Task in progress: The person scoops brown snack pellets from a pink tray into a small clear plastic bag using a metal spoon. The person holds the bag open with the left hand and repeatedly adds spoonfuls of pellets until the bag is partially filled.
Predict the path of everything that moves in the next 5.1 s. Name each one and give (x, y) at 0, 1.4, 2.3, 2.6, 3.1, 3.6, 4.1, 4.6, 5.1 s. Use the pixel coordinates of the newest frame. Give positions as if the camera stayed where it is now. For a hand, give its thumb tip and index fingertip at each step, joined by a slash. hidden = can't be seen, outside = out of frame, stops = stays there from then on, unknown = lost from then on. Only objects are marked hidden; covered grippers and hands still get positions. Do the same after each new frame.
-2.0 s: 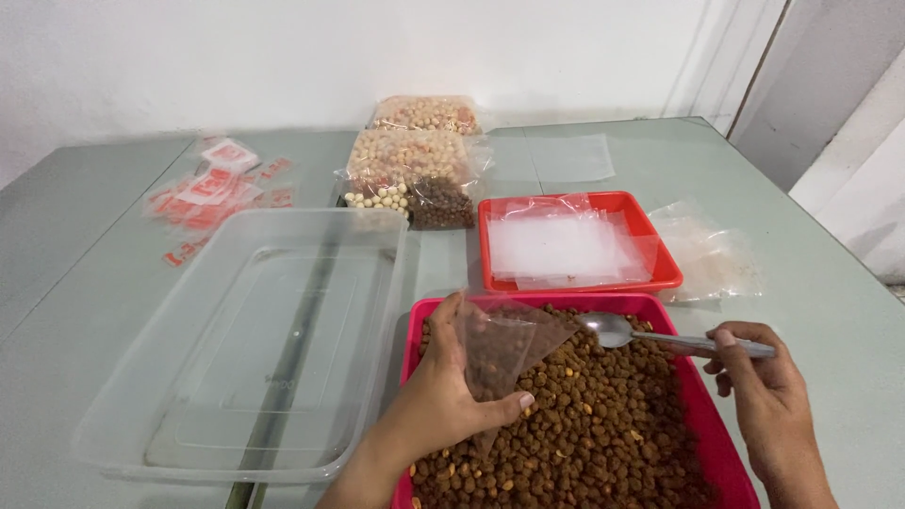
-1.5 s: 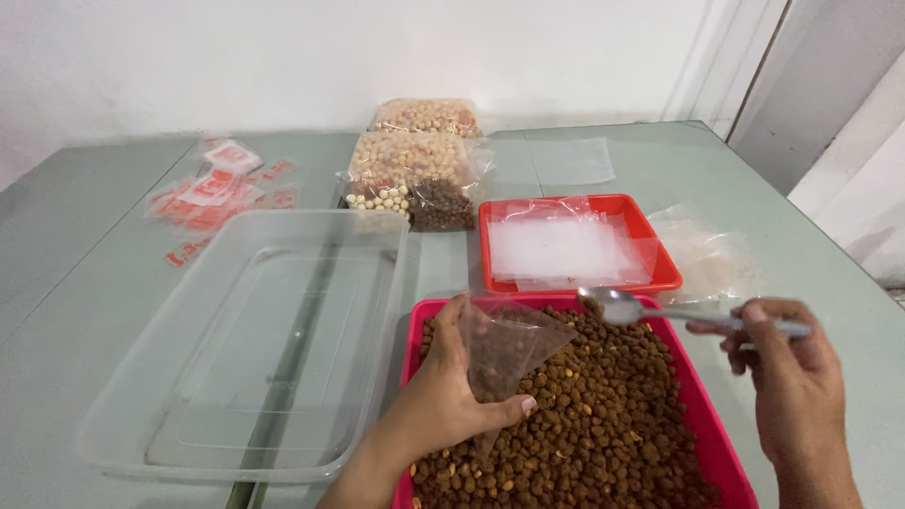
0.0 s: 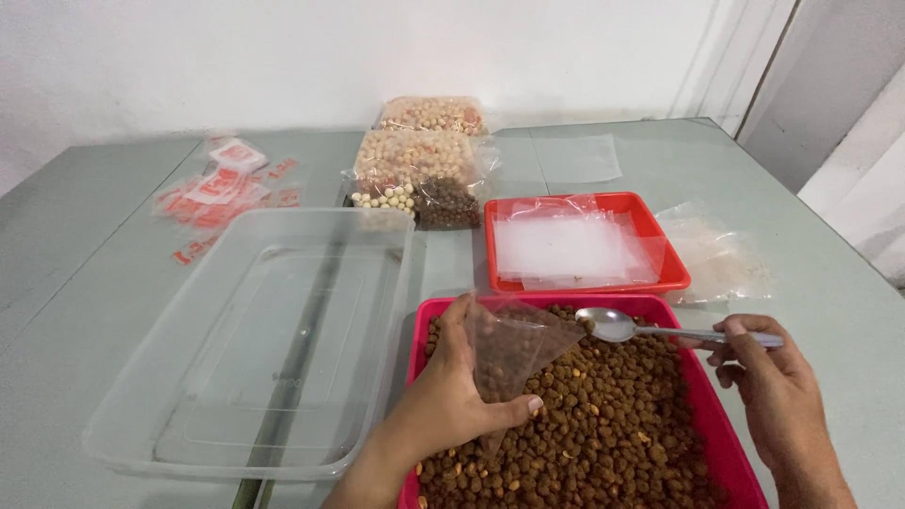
metal spoon: (672, 332) (661, 340) (666, 284) (688, 310) (671, 334) (676, 335) (668, 289) (662, 339) (660, 344)
right hand: (737, 323)/(721, 334) (712, 330)/(694, 337) (751, 298)/(736, 289) (732, 312)/(723, 312) (729, 324)/(714, 332) (739, 324)/(727, 331) (757, 301)/(740, 299) (705, 345)/(691, 342) (711, 334)/(697, 344)

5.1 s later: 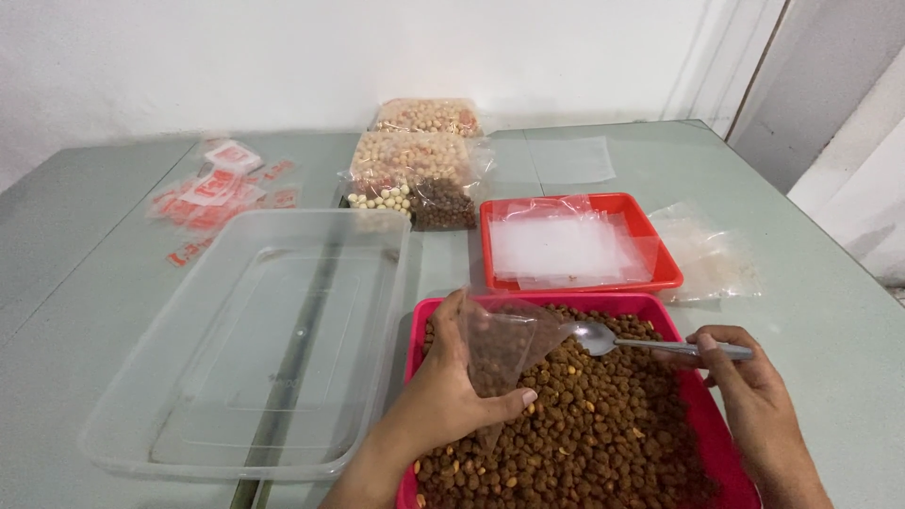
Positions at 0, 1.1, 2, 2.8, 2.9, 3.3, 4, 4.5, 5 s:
metal spoon: (655, 345) (683, 297) (652, 341) (626, 342) (624, 335) (624, 335) (624, 335) (624, 335) (635, 343)
small clear plastic bag partly filled with brown pellets: (502, 349) (501, 348) (499, 349) (507, 355) (508, 356) (488, 328) (511, 297) (489, 331) (471, 336)
left hand: (530, 397)/(464, 290) (530, 397)/(462, 292) (528, 397)/(462, 293) (528, 406)/(473, 301) (529, 408)/(465, 295) (529, 372)/(448, 269) (514, 345)/(482, 266) (486, 377)/(457, 304) (467, 379)/(440, 315)
right hand: (704, 335)/(691, 344) (759, 304)/(747, 305) (700, 332)/(688, 339) (664, 364)/(671, 320) (593, 393)/(581, 330) (525, 299)/(509, 293) (543, 324)/(534, 285) (732, 348)/(749, 338) (685, 350)/(703, 386)

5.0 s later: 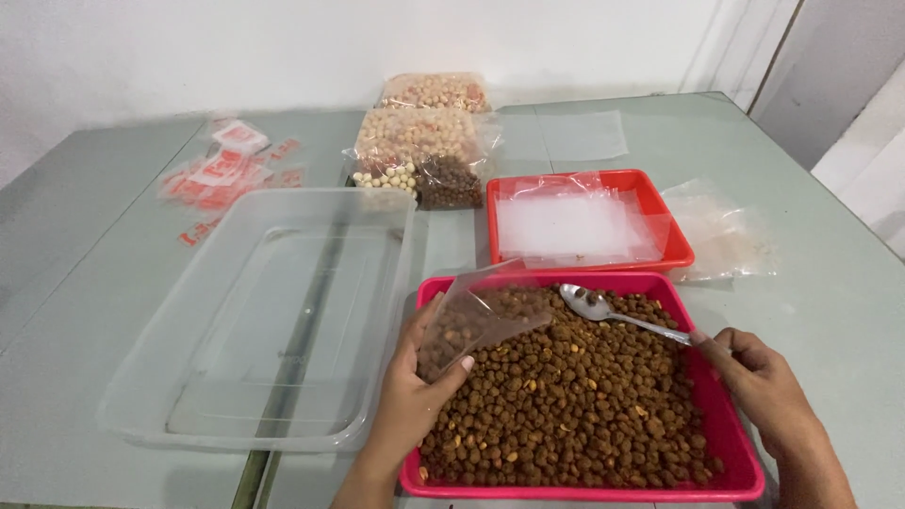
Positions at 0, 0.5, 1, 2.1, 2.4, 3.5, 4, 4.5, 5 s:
metal spoon: (636, 322) (663, 290) (637, 269) (646, 286) (647, 286) (581, 229) (636, 267) (638, 279) (641, 283)
small clear plastic bag partly filled with brown pellets: (474, 317) (472, 317) (470, 318) (452, 313) (453, 313) (463, 312) stops
left hand: (469, 359)/(443, 295) (467, 360)/(440, 297) (464, 364)/(439, 301) (457, 352)/(421, 306) (455, 351)/(420, 305) (464, 357)/(438, 295) stops
right hand: (695, 332)/(713, 368) (743, 287)/(719, 283) (725, 256)/(702, 266) (727, 263)/(705, 282) (728, 266)/(707, 283) (738, 193)/(714, 215) (723, 258)/(703, 264) (717, 266)/(693, 278) (714, 269)/(690, 281)

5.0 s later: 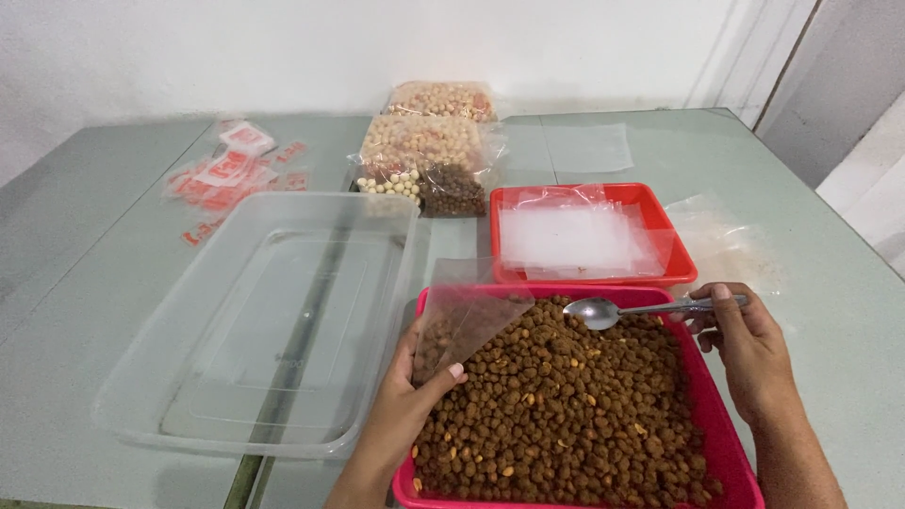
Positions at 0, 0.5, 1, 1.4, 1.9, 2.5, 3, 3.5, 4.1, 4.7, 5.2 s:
metal spoon: (653, 308) (676, 291) (659, 241) (656, 294) (654, 306) (673, 241) (658, 261) (651, 288) (671, 280) (665, 251) (633, 295)
right hand: (720, 288)/(695, 299) (751, 272)/(728, 282) (757, 246)/(728, 242) (713, 267)/(685, 283) (720, 275)/(691, 294) (766, 205)/(732, 222) (708, 246)/(689, 251) (705, 265)/(681, 277) (744, 253)/(725, 264) (733, 235)/(712, 240) (680, 286)/(655, 289)

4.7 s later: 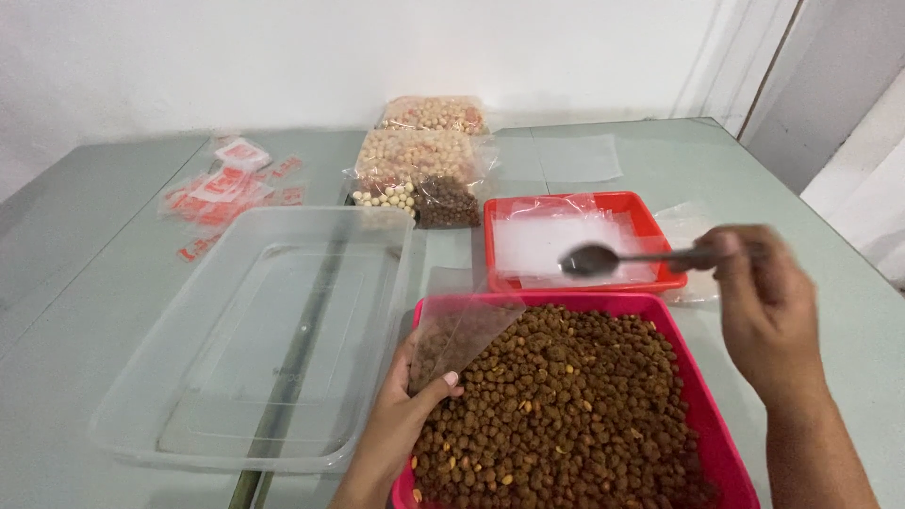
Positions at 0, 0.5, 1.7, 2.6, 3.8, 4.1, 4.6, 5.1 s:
metal spoon: (658, 257) (629, 301) (636, 251) (645, 303) (617, 302) (633, 300) (660, 295) (604, 245)
right hand: (722, 241)/(703, 246) (674, 291)/(650, 295) (719, 257)/(697, 253) (703, 281)/(681, 290) (648, 301)/(631, 291) (688, 280)/(667, 289) (723, 269)/(707, 283) (688, 244)/(663, 246)

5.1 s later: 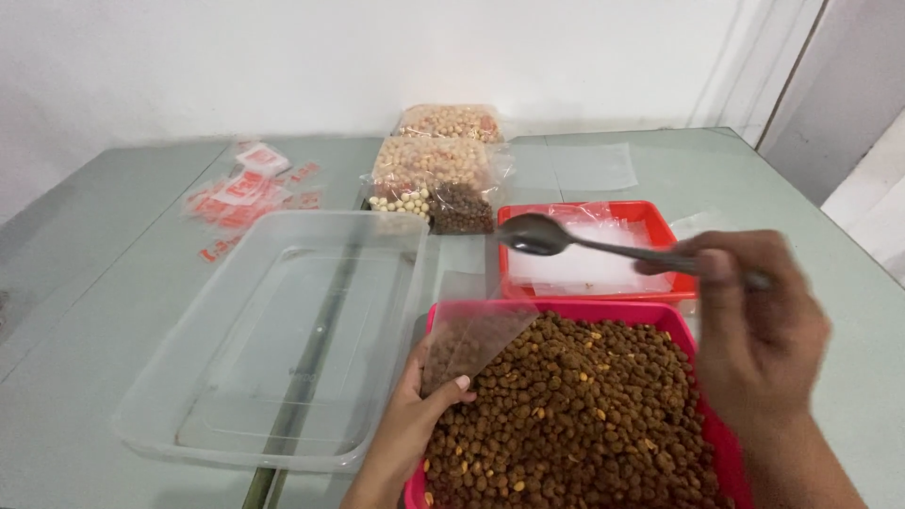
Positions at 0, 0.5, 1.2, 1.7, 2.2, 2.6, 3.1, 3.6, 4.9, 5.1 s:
metal spoon: (626, 252) (641, 311) (676, 313) (670, 262) (672, 301) (669, 336) (693, 284) (674, 281) (656, 344) (661, 345)
right hand: (712, 252)/(687, 254) (679, 316)/(662, 301) (741, 289)/(719, 300) (760, 240)/(735, 256) (733, 288)/(711, 294) (740, 314)/(714, 327) (786, 260)/(759, 276) (748, 274)/(730, 278) (729, 319)/(704, 335) (732, 317)/(708, 334)

